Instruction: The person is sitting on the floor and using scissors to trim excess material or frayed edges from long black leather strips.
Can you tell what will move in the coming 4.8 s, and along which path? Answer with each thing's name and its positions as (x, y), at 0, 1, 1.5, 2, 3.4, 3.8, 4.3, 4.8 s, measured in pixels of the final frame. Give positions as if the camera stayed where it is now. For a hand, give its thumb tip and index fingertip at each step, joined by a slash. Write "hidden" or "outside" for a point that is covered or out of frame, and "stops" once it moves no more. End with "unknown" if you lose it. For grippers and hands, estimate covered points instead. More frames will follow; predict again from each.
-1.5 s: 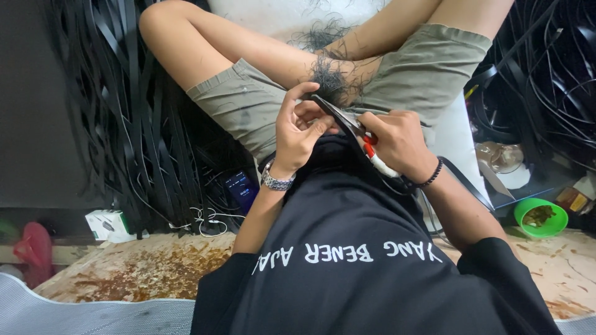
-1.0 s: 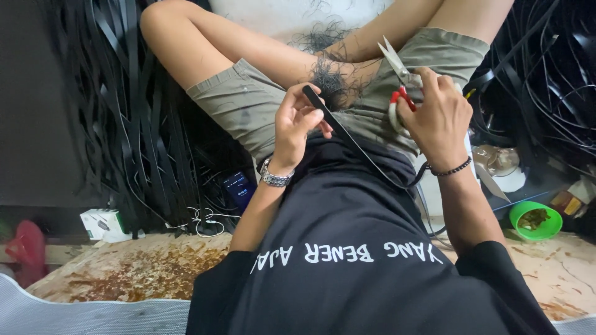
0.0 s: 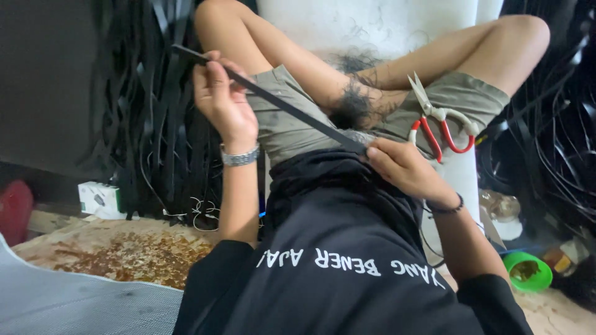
long black leather strip: (298, 114) outside (139, 32) outside hidden hidden hidden hidden
right hand: (371, 152)/(372, 166) (224, 57)/(219, 76) (199, 90)/(206, 79) (524, 14)/(520, 7) outside outside (375, 28)/(370, 29) (387, 36)/(386, 39)

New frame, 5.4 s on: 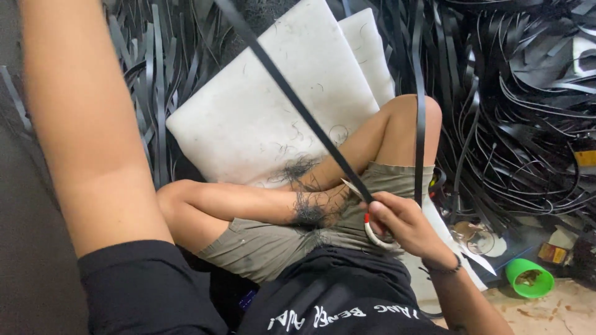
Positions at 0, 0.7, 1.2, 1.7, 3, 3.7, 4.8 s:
red and white handled scissors: (372, 216) (372, 216) (372, 216) (372, 216) (379, 284) (368, 290) (374, 292)
long black leather strip: (303, 112) (289, 165) (292, 200) (322, 211) (309, 241) (310, 241) (326, 238)
left hand: (246, 25)/(248, 22) (300, 203)/(308, 199) (300, 211)/(304, 211) (320, 226)/(322, 217) (328, 257)/(308, 237) (333, 257)/(312, 239) (347, 259)/(328, 237)
right hand: (375, 204)/(362, 213) (294, 179)/(283, 177) (311, 222)/(308, 206) (334, 234)/(329, 223) (365, 279)/(366, 247) (358, 271)/(363, 261) (357, 269)/(359, 264)

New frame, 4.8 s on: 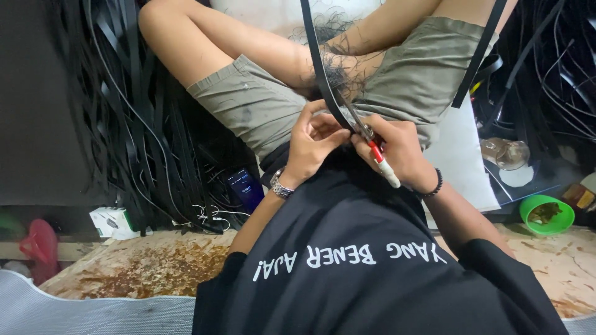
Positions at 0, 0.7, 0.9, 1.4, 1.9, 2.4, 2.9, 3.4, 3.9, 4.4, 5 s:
red and white handled scissors: (372, 143) (371, 154) (368, 151) (366, 149) (367, 146) (381, 137) (381, 147) (373, 151) (363, 147) (363, 145) (370, 129)
long black leather strip: (328, 98) (305, 93) (304, 92) (307, 92) (314, 93) (317, 95) (318, 92) (300, 93) stops
left hand: (345, 133)/(330, 103) (313, 104)/(287, 71) (320, 113)/(295, 81) (329, 119)/(305, 87) (338, 126)/(317, 95) (341, 125)/(320, 94) (318, 98)/(313, 80) (311, 100)/(298, 86) (320, 112)/(307, 97) (321, 114)/(306, 96) (318, 110)/(300, 89)
right hand: (354, 139)/(358, 133) (361, 151)/(365, 141) (356, 149)/(360, 132) (357, 147)/(364, 133) (361, 144)/(372, 137) (362, 136)/(373, 143) (360, 145)/(374, 151) (357, 150)/(373, 142) (355, 141)/(361, 135) (357, 138)/(362, 130) (354, 128)/(363, 122)

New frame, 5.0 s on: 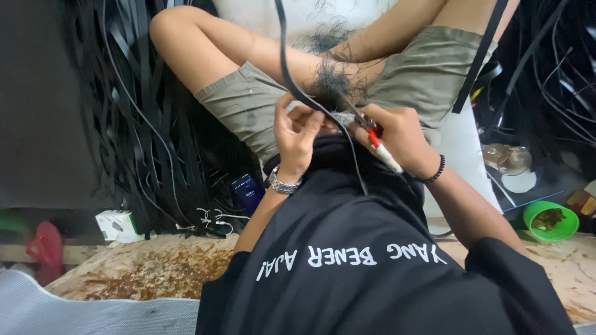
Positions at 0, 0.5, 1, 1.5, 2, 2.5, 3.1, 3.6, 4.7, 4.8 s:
red and white handled scissors: (370, 133) (379, 149) (384, 159) (373, 154) (368, 150) (378, 141) (394, 147) (373, 151) (367, 152) (367, 150)
long black leather strip: (304, 99) (317, 98) (307, 99) (311, 99) (315, 100) (314, 102) (308, 98) (306, 97) (310, 100) (311, 101)
left hand: (319, 116)/(301, 95) (323, 113)/(317, 95) (320, 111)/(311, 96) (330, 121)/(312, 94) (337, 128)/(321, 98) (335, 126)/(317, 96) (308, 103)/(291, 78) (310, 104)/(287, 82) (327, 120)/(306, 95) (330, 122)/(309, 96)
right hand: (354, 133)/(363, 127) (364, 149)/(368, 142) (369, 155)/(374, 138) (369, 148)/(373, 141) (363, 145)/(371, 139) (358, 140)/(367, 140) (373, 149)/(379, 154) (362, 151)/(368, 136) (361, 146)/(367, 138) (360, 146)/(369, 138)

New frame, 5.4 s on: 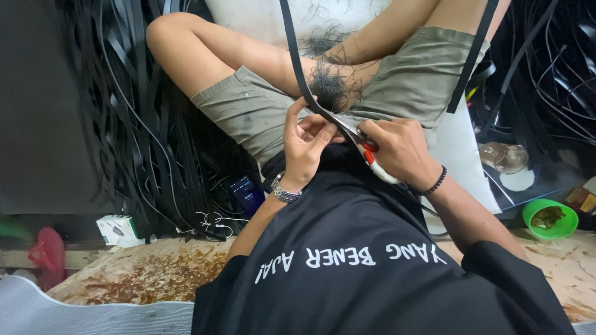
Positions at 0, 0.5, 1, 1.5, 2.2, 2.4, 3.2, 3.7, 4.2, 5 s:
left hand: (333, 126)/(311, 95) (335, 127)/(314, 97) (313, 103)/(306, 85) (309, 104)/(295, 84) (325, 119)/(310, 96) (326, 120)/(309, 96) (323, 117)/(312, 94) (301, 102)/(291, 85) (321, 117)/(306, 97) (329, 127)/(313, 102)
right hand: (362, 143)/(370, 138) (360, 141)/(370, 137) (355, 147)/(359, 142) (356, 150)/(366, 136) (359, 141)/(364, 135) (360, 144)/(364, 138) (347, 142)/(356, 141) (361, 150)/(370, 135) (356, 146)/(367, 141) (354, 146)/(364, 141)

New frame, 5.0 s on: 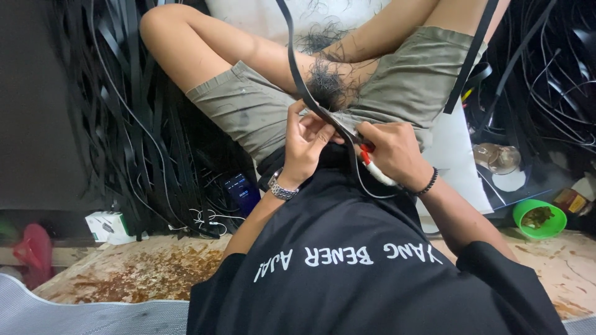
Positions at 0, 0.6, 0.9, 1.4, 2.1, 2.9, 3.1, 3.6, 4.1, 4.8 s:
red and white handled scissors: (362, 149) (376, 157) (373, 158) (364, 155) (360, 149) (395, 161) (391, 155) (366, 154) (363, 151) (363, 149)
left hand: (330, 126)/(314, 100) (309, 106)/(302, 88) (308, 108)/(298, 95) (318, 118)/(306, 104) (328, 124)/(318, 106) (319, 111)/(310, 88) (319, 113)/(304, 89) (327, 120)/(307, 93) (333, 127)/(316, 100) (320, 116)/(311, 91)
right hand: (354, 146)/(365, 140) (355, 150)/(358, 148) (364, 152)/(376, 146) (357, 152)/(368, 148) (359, 145)/(362, 137) (367, 152)/(380, 152) (376, 149)/(387, 141) (357, 148)/(371, 145) (359, 145)/(368, 140) (351, 146)/(367, 141)

